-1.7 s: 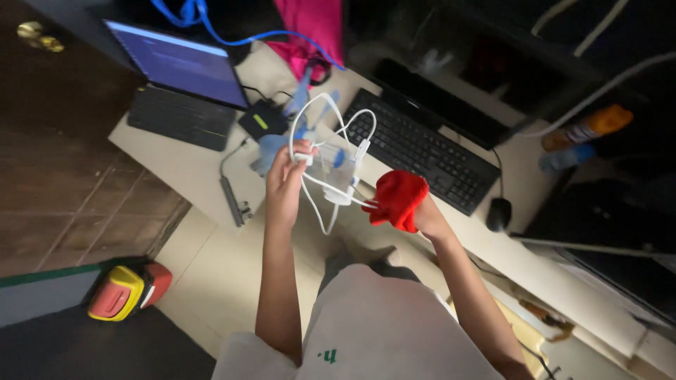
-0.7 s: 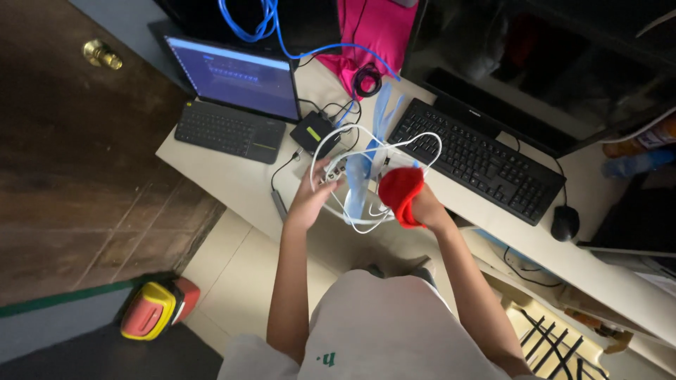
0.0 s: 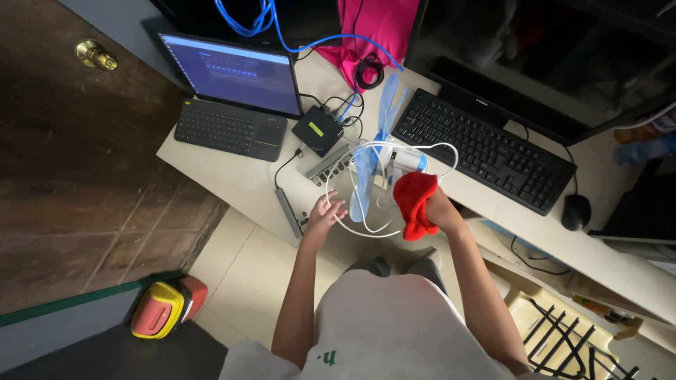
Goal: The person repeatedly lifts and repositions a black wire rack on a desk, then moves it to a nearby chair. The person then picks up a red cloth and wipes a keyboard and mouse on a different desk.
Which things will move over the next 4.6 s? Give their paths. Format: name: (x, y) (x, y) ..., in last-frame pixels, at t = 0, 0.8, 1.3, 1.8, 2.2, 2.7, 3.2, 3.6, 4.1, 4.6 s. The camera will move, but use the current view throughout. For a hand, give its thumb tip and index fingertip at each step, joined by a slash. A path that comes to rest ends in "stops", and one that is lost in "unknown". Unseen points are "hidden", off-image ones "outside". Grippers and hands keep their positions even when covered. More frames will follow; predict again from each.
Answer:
red cloth: (415, 203) (455, 210) (523, 241) (632, 298) (621, 290) (581, 241) (551, 235) (560, 252) (593, 287) (596, 283)
black wired mouse: (576, 212) (576, 212) (576, 212) (576, 212) (591, 216) (588, 217) (579, 218) (573, 223) (573, 222) (577, 217)
left hand: (338, 202)/(336, 193) (378, 240)/(373, 245) (507, 236)/(505, 223) (574, 245)/(570, 236) (596, 235)/(601, 211) (593, 250)/(598, 206) (584, 220)/(574, 205) (582, 224)/(567, 225) (584, 220)/(567, 221) (574, 228)/(571, 225)
right hand: (408, 199)/(404, 189) (451, 211)/(447, 193) (532, 258)/(520, 234) (619, 313)/(607, 292) (630, 301)/(610, 289) (576, 239)/(571, 223) (562, 222)/(555, 212) (572, 237)/(572, 236) (618, 282)/(600, 269) (614, 275)/(593, 263)

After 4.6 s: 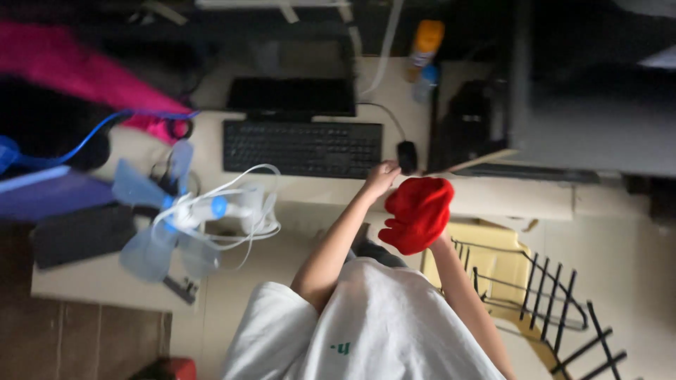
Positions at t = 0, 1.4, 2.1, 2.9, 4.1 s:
red cloth: (418, 213) (343, 174) (345, 173) (355, 165) (321, 167)
black full-size keyboard: (302, 149) (301, 145) (294, 143) (289, 136) (254, 145)
left hand: (400, 168)/(400, 165) (233, 153)/(214, 162) (211, 148)/(207, 154) (207, 145)/(198, 148) (202, 156)/(179, 136)
right hand: (424, 201)/(413, 196) (344, 152)/(340, 147) (348, 148)/(343, 144) (358, 146)/(350, 141) (319, 171)/(315, 149)

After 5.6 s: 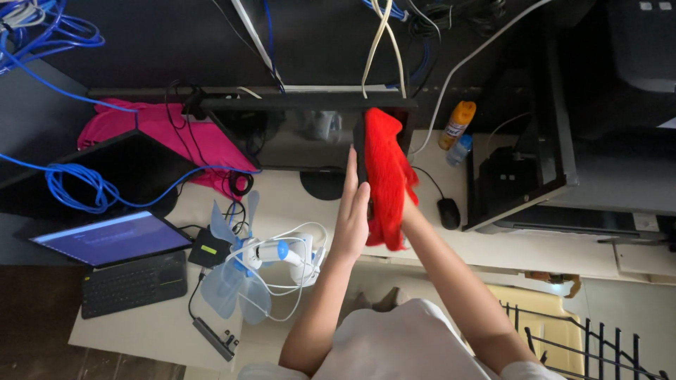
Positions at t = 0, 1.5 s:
red cloth: (387, 177) (365, 212)
black full-size keyboard: (361, 158) (348, 207)
left hand: (364, 184)/(355, 151) (300, 208)/(307, 197)
right hand: (364, 166)/(371, 136) (335, 235)/(336, 208)

